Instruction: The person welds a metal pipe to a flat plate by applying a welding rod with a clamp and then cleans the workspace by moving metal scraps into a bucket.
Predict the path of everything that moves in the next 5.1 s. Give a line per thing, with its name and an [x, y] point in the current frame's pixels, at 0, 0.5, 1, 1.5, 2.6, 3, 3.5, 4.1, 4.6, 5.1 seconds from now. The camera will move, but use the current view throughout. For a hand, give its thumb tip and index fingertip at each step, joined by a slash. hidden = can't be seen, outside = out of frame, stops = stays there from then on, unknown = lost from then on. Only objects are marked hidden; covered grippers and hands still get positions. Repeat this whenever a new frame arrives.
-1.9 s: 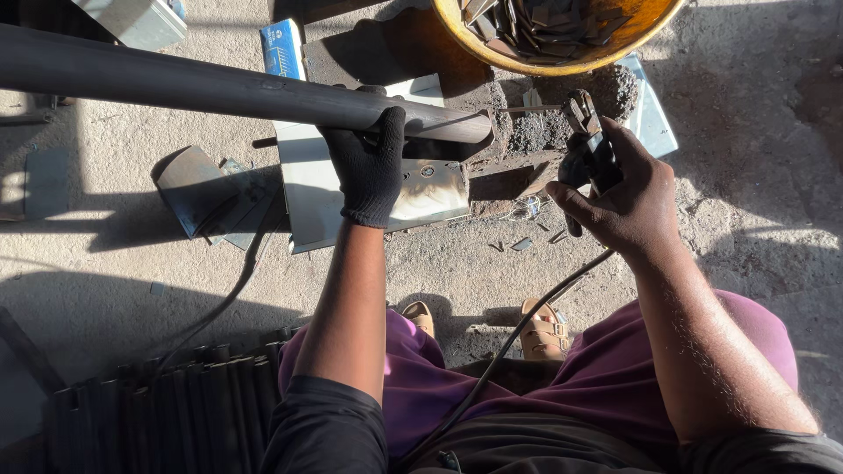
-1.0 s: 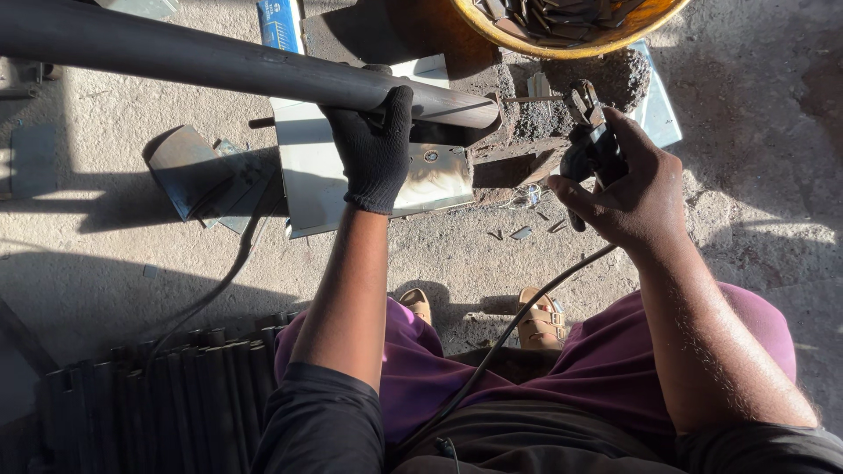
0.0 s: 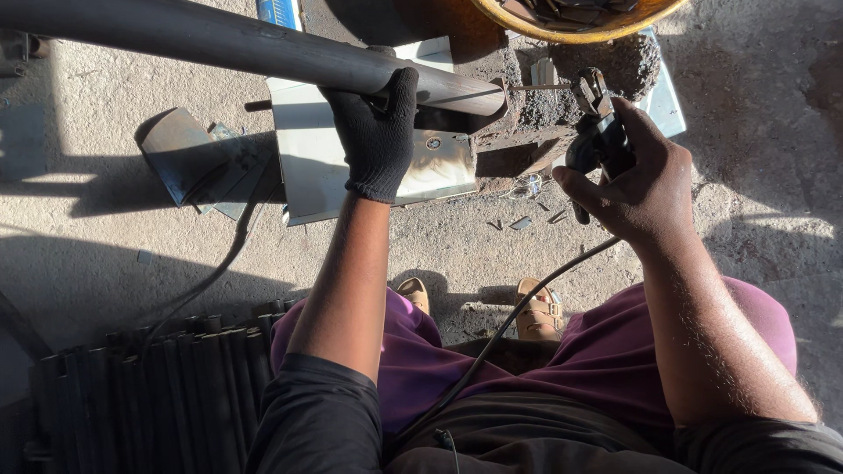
welding electrode clamp with rod and cable: [605, 128] [601, 129] [583, 137] [585, 139] [587, 135] [589, 135] [590, 135] [601, 132] [590, 139] [595, 138]
left hand: [411, 80]/[335, 54] [409, 84]/[343, 58] [413, 83]/[342, 58] [412, 82]/[350, 57] [415, 79]/[360, 54] [414, 80]/[361, 55] [414, 78]/[364, 52] [415, 80]/[349, 54] [415, 80]/[368, 55] [416, 82]/[357, 57]
right hand: [555, 172]/[613, 100] [552, 174]/[610, 102] [544, 178]/[596, 107] [541, 178]/[593, 103] [547, 175]/[597, 106] [550, 175]/[582, 118] [551, 177]/[593, 110] [553, 172]/[609, 100] [553, 182]/[598, 111] [553, 180]/[587, 121]

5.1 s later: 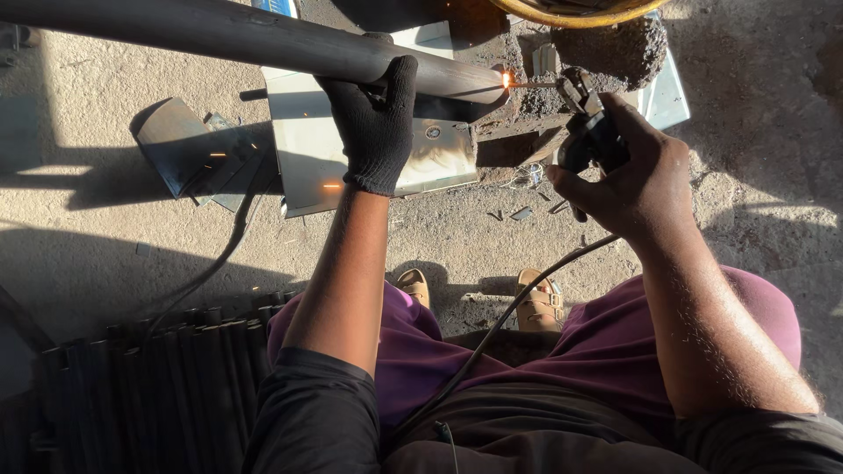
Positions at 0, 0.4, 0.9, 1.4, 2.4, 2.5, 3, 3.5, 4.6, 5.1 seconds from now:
dark metal pipe: [263, 36] [261, 36] [292, 34] [332, 37] [358, 38] [359, 41] [364, 39] [366, 41] [369, 55] [332, 46]
welding electrode clamp with rod and cable: [593, 126] [600, 119] [614, 123] [512, 182] [508, 180] [512, 178] [517, 180] [522, 175] [654, 147] [622, 165]
left hand: [410, 70]/[347, 43] [409, 65]/[357, 36] [398, 56]/[338, 29] [383, 47]/[338, 24] [386, 41]/[335, 12] [386, 40]/[334, 14] [388, 37]/[340, 15] [383, 39]/[337, 16] [367, 22]/[325, 11] [342, 8]/[304, 11]
right hand: [550, 170]/[584, 109] [559, 155]/[585, 120] [570, 165]/[612, 98] [494, 216]/[516, 159] [496, 209]/[507, 157] [498, 206]/[510, 154] [502, 208]/[513, 156] [505, 204]/[523, 153] [630, 151]/[668, 115] [606, 169]/[642, 120]

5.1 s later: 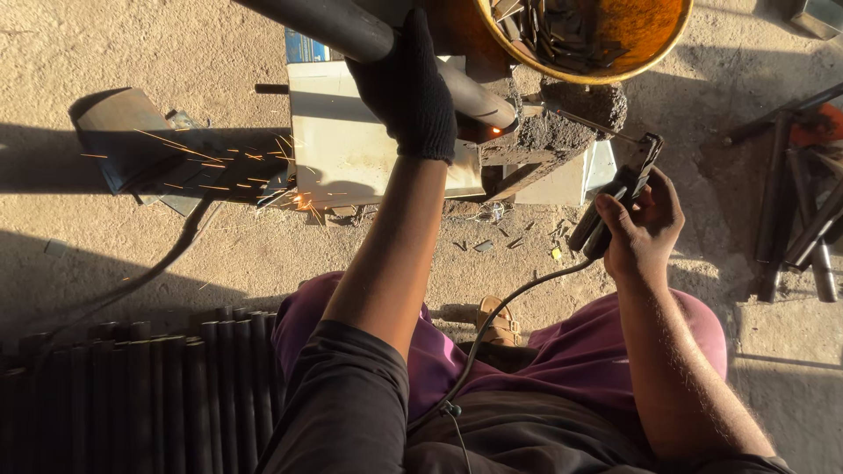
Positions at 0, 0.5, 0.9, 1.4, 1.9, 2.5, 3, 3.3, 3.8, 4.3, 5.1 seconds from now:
dark metal pipe: [389, 50] [390, 51] [508, 35] [254, 42] [224, 79] [221, 80] [220, 77] [216, 76] [217, 78] [225, 78] [203, 67]
flat metal plate with bent edge: [374, 132] [374, 132] [365, 44] [464, 52] [444, 49] [441, 64] [442, 66] [439, 66] [444, 68] [446, 71] [474, 54]
welding electrode clamp with rod and cable: [616, 198] [624, 205] [600, 206] [525, 181] [490, 168] [492, 169] [489, 175] [487, 175] [486, 178] [486, 180] [715, 283]
left hand: [419, 18]/[363, 14] [420, 18]/[374, 13] [520, 80]/[519, 31] [418, 78]/[390, 61] [375, 85]/[345, 67] [366, 72]/[332, 64] [372, 80]/[338, 63] [370, 81]/[334, 65] [371, 84]/[337, 66] [375, 86]/[341, 67] [344, 67]/[296, 33]
right hand: [606, 198]/[632, 164] [611, 208]/[635, 175] [589, 208]/[614, 176] [505, 204]/[531, 165] [462, 191]/[495, 146] [466, 187]/[494, 154] [466, 191]/[491, 157] [465, 193]/[492, 154] [463, 196]/[491, 157] [464, 198]/[491, 158] [744, 266]/[715, 252]

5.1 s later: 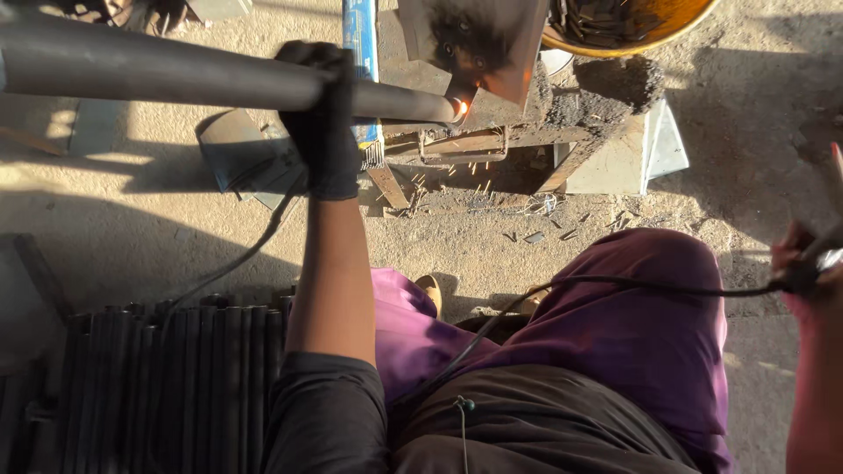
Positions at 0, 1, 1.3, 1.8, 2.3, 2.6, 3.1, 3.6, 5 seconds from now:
dark metal pipe: [244, 82] [511, 132] [543, 239] [488, 242] [489, 243] [495, 233] [489, 216] stops
flat metal plate with bent edge: [474, 39] [571, 238] [511, 242] [475, 219] [476, 216] [483, 215] [479, 209] stops
left hand: [347, 67]/[310, 47] [552, 142]/[548, 119] [553, 228]/[558, 226] [491, 251]/[495, 256] [490, 252]/[506, 247] [495, 255]/[475, 234] [510, 277]/[499, 260] [508, 273]/[488, 256] [515, 272]/[512, 249]
right hand: outside/[811, 227] [839, 312]/[832, 324] [780, 259]/[786, 261] [592, 255]/[593, 240] [580, 257]/[583, 237] [586, 256]/[588, 235] [595, 255]/[596, 236] [589, 250]/[592, 232] [595, 246]/[597, 231]

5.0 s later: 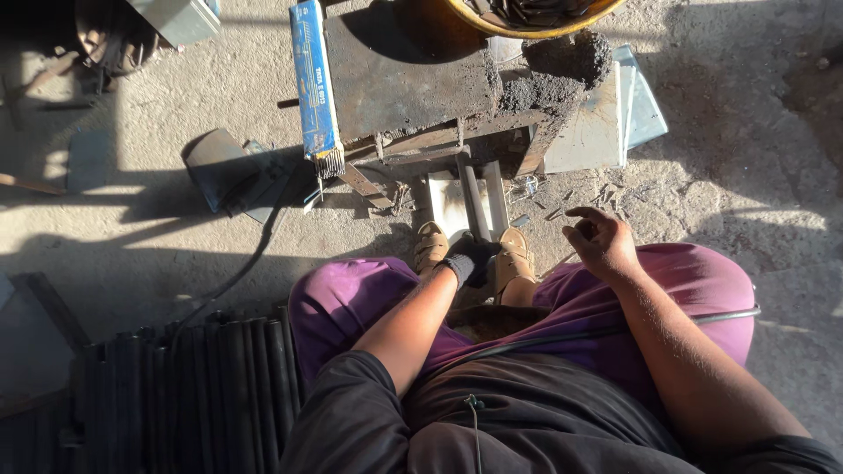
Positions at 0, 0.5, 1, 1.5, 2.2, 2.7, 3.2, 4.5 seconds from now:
left hand: [499, 266]/[495, 243] [500, 258]/[484, 225] [499, 320]/[526, 275] [497, 300]/[527, 261] [415, 219]/[383, 182] [439, 253]/[429, 229] [459, 262]/[463, 217] [491, 252]/[497, 242]

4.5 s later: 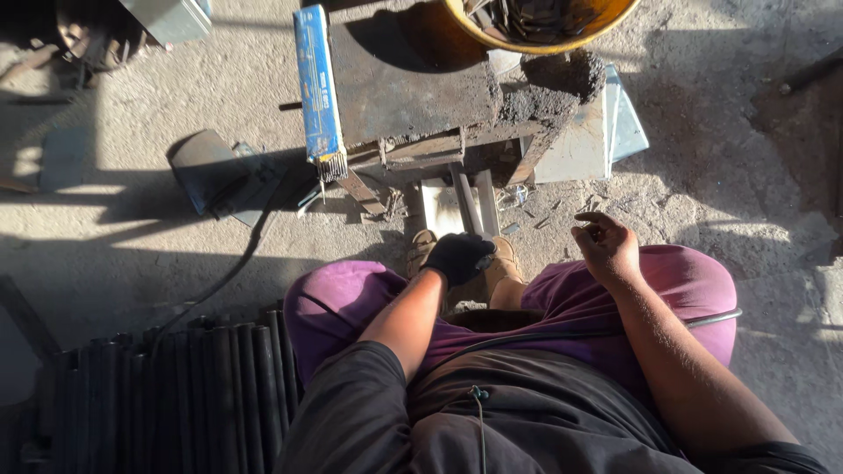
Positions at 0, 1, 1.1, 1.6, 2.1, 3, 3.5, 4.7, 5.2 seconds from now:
dark metal pipe: [468, 213] [466, 210] [466, 210] [466, 217] [445, 162] [406, 45] [412, 71] [407, 99] [443, 66]
flat metal plate with bent edge: [458, 211] [456, 214] [456, 214] [455, 209] [501, 236] [450, 232] [423, 222] [406, 194] [421, 164]
left hand: [487, 257]/[492, 248] [454, 243]/[446, 196] [434, 248]/[431, 202] [474, 246]/[476, 240] [464, 150]/[455, 145] [429, 84]/outside [428, 125]/[416, 5] [433, 101]/[401, 9] [294, 143]/[259, 93]
right hand: [576, 231]/[577, 218] [581, 228]/[583, 213] [580, 224]/[580, 210] [580, 218]/[580, 205] [614, 215]/[616, 206] [605, 193]/[604, 185] [604, 206]/[602, 199] [482, 164]/[492, 125] [541, 135]/[575, 100]

